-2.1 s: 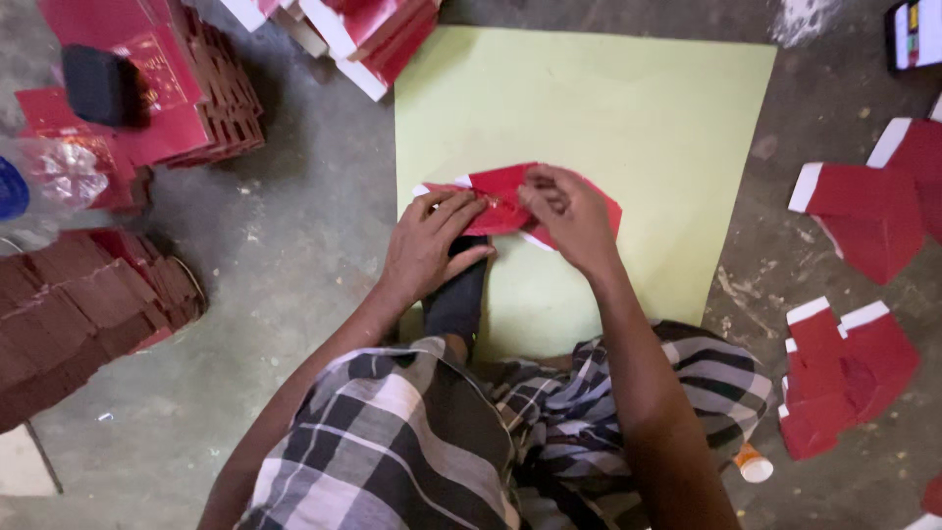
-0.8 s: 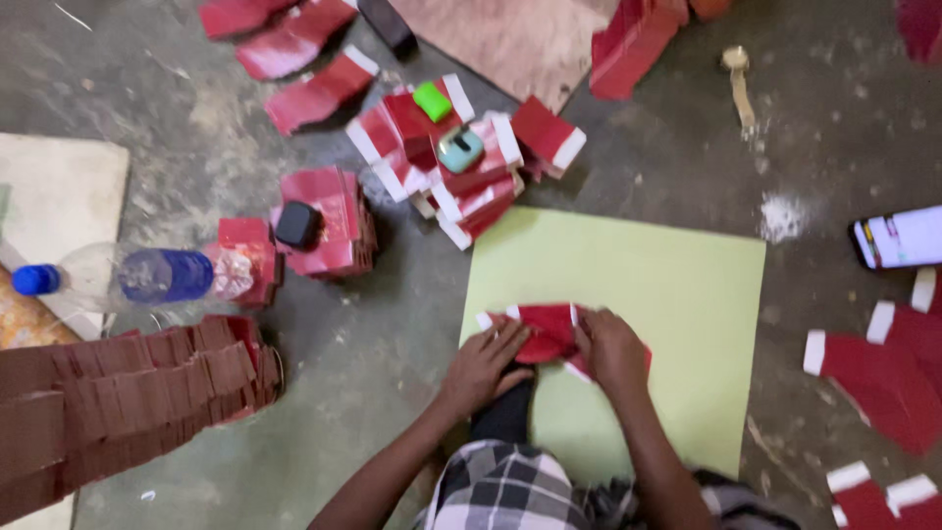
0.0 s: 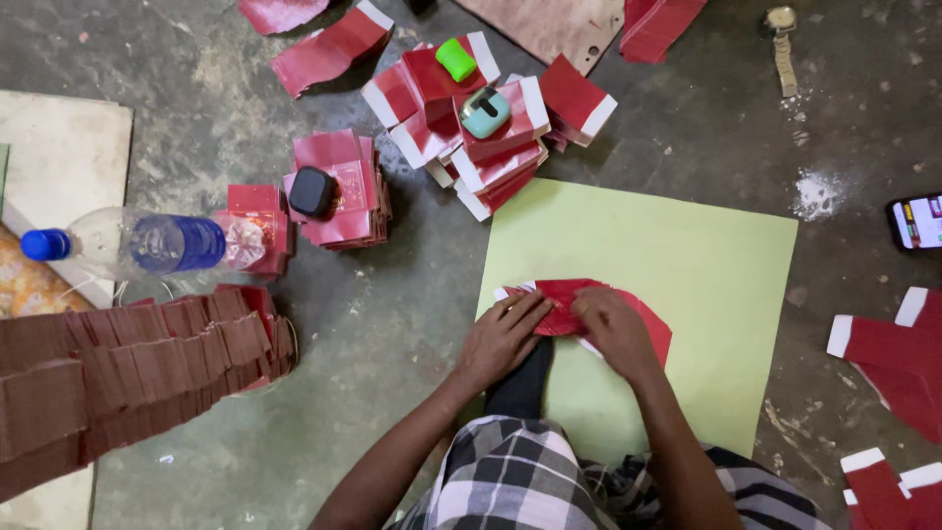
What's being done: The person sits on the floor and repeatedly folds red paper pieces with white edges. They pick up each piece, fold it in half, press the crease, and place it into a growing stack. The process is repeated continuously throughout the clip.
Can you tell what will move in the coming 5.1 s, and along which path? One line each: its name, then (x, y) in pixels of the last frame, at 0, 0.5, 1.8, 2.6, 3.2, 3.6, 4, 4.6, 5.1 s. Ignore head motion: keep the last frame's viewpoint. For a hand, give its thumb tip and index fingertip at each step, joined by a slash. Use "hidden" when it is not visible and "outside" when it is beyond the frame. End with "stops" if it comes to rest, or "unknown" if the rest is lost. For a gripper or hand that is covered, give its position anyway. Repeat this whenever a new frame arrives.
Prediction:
left hand: (535, 336)/(546, 301) (525, 327)/(543, 300) (530, 328)/(542, 297) (528, 324)/(538, 291) (525, 323)/(534, 289) (523, 320)/(530, 289) (523, 320)/(532, 287) (521, 317)/(530, 284) (524, 312)/(526, 285)
right hand: (579, 301)/(579, 294) (580, 297)/(589, 283) (573, 295)/(586, 284) (572, 286)/(583, 274) (565, 281)/(567, 271) (566, 288)/(576, 272) (565, 283)/(576, 270) (559, 279)/(563, 267) (555, 281)/(564, 267)

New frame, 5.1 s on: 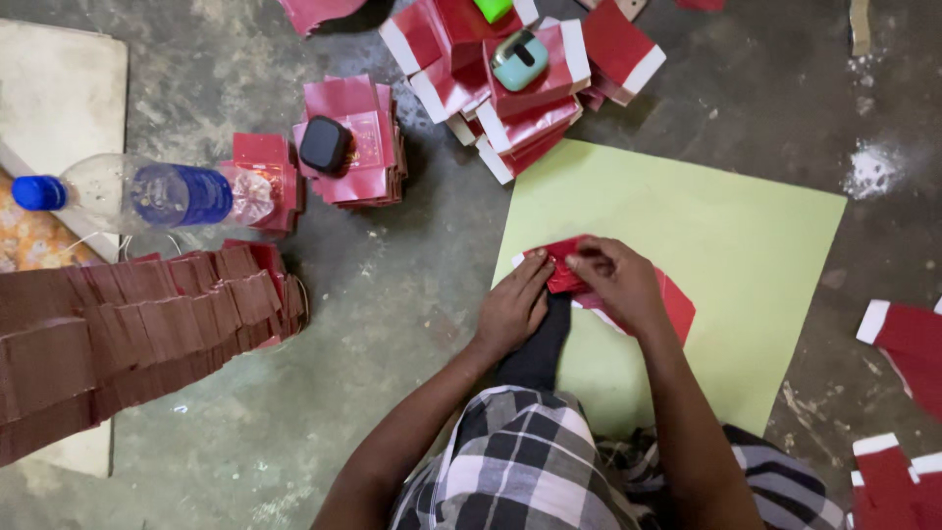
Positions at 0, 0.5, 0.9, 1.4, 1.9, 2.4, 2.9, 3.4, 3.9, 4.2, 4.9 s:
bundle of red paper pieces with white edges: (593, 280) (594, 279) (594, 284) (603, 278) (614, 285) (617, 293) (608, 297) (594, 294) (594, 288) (606, 305) (653, 350)
left hand: (545, 293)/(550, 265) (545, 292)/(546, 261) (544, 292)/(543, 257) (569, 270)/(569, 232) (575, 269)/(578, 230) (583, 279)/(572, 234) (589, 312)/(604, 284) (571, 310)/(593, 270) (575, 302)/(596, 261) (619, 318)/(600, 295) (639, 348)/(643, 350)
right hand: (581, 262)/(590, 248) (576, 261)/(584, 247) (575, 268)/(585, 253) (585, 276)/(582, 251) (586, 260)/(611, 247) (675, 312)/(669, 310) (612, 308)/(631, 279) (568, 329)/(609, 282) (656, 274)/(612, 233) (649, 258)/(614, 284) (674, 335)/(714, 307)

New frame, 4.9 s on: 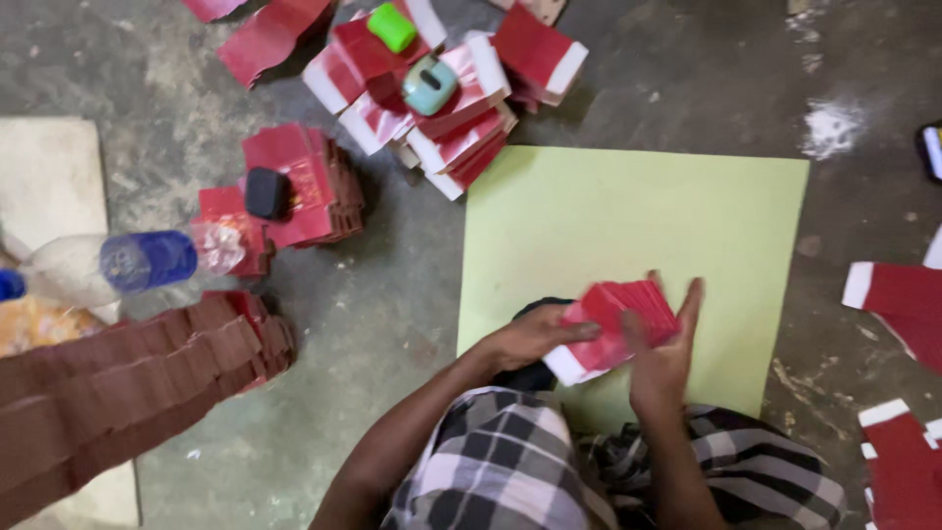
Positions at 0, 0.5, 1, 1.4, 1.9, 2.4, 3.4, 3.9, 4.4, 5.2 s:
bundle of red paper pieces with white edges: (611, 327) (597, 298) (566, 298) (566, 299) (561, 296) (566, 294) (564, 294) (572, 287) (579, 280) (588, 303)
left hand: (596, 326)/(609, 327) (567, 322)/(573, 285) (548, 333)/(551, 276) (546, 275)/(555, 269) (547, 282)/(545, 266) (555, 286)/(551, 267) (548, 281)/(549, 264) (567, 309)/(558, 273) (570, 303)/(553, 278) (581, 307)/(577, 301)
right hand: (622, 309)/(664, 271) (650, 307)/(679, 269) (656, 317)/(673, 260) (597, 319)/(609, 265) (629, 307)/(653, 260) (581, 340)/(646, 310) (561, 336)/(592, 282) (621, 310)/(606, 255) (631, 277)/(593, 263) (599, 294)/(615, 257)

